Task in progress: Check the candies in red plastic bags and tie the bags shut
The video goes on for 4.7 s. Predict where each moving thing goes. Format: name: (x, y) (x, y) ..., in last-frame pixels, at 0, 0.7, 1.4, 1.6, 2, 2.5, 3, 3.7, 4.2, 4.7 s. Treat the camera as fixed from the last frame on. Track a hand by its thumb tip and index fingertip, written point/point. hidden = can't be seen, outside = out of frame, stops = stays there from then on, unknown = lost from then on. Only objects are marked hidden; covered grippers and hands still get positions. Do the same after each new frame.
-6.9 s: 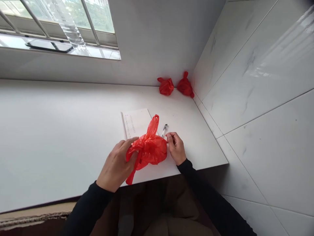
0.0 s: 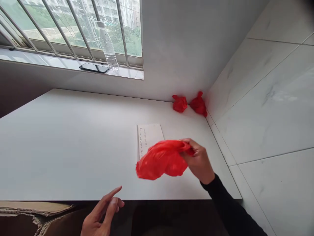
large red plastic bag: (162, 160) (190, 118) stops
black and clear pen: hidden (170, 154) (169, 148) (165, 148) (166, 149) stops
left hand: (118, 198)/(120, 186) (124, 124)/(123, 123) (140, 128)/(140, 123) (140, 128)/(140, 125) stops
right hand: (178, 149)/(176, 146) (175, 150)/(180, 156) (156, 151)/(156, 149) (152, 150)/(150, 148) (153, 151)/(151, 150) stops

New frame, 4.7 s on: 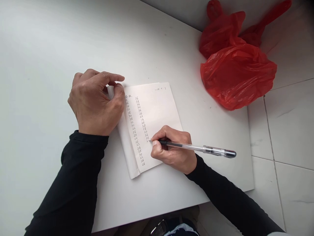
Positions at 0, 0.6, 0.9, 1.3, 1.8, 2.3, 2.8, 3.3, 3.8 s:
large red plastic bag: (238, 76) (238, 76) (238, 76) (238, 76) (238, 76) (238, 76) (238, 76) (238, 76) (285, 82)
black and clear pen: (192, 147) (196, 146) (194, 144) (193, 112) (183, 108) stops
left hand: (118, 88)/(124, 81) (117, 87)/(123, 81) (117, 87)/(123, 81) (99, 73)/(102, 71) (68, 91)/(74, 87) (84, 138)/(85, 128) (89, 141)/(92, 132) (95, 142)/(97, 132) (91, 149)/(94, 134)
right hand: (158, 144)/(156, 146) (160, 143)/(158, 145) (159, 140)/(159, 144) (178, 123)/(193, 135) (200, 129)/(193, 130) (199, 133)/(195, 129) (208, 137)/(198, 136) (259, 93)/(288, 75) outside

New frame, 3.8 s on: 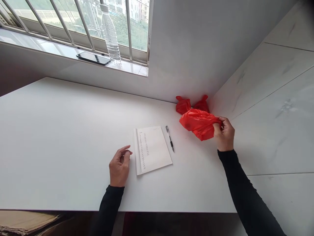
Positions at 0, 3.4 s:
large red plastic bag: (200, 124) (153, 202)
left hand: (128, 152)/(129, 147) (140, 197)/(134, 200)
right hand: (216, 123)/(213, 120) (178, 194)/(167, 181)

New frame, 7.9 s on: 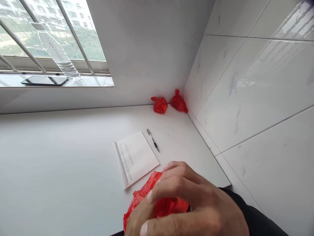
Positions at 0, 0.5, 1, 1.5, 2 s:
large red plastic bag: (152, 193) (153, 202) (156, 200) (159, 201) (154, 196)
right hand: (160, 235)/(149, 231) (165, 206)/(165, 197) (163, 186)/(154, 186) (161, 184)/(158, 185) (175, 157)/(173, 156)

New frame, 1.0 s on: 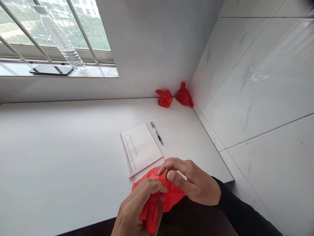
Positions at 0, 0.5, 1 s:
left hand: (155, 196)/(167, 190) (152, 193)/(158, 178) (132, 212)/(133, 192)
right hand: (167, 176)/(158, 175) (165, 174)/(162, 175) (178, 150)/(177, 149)

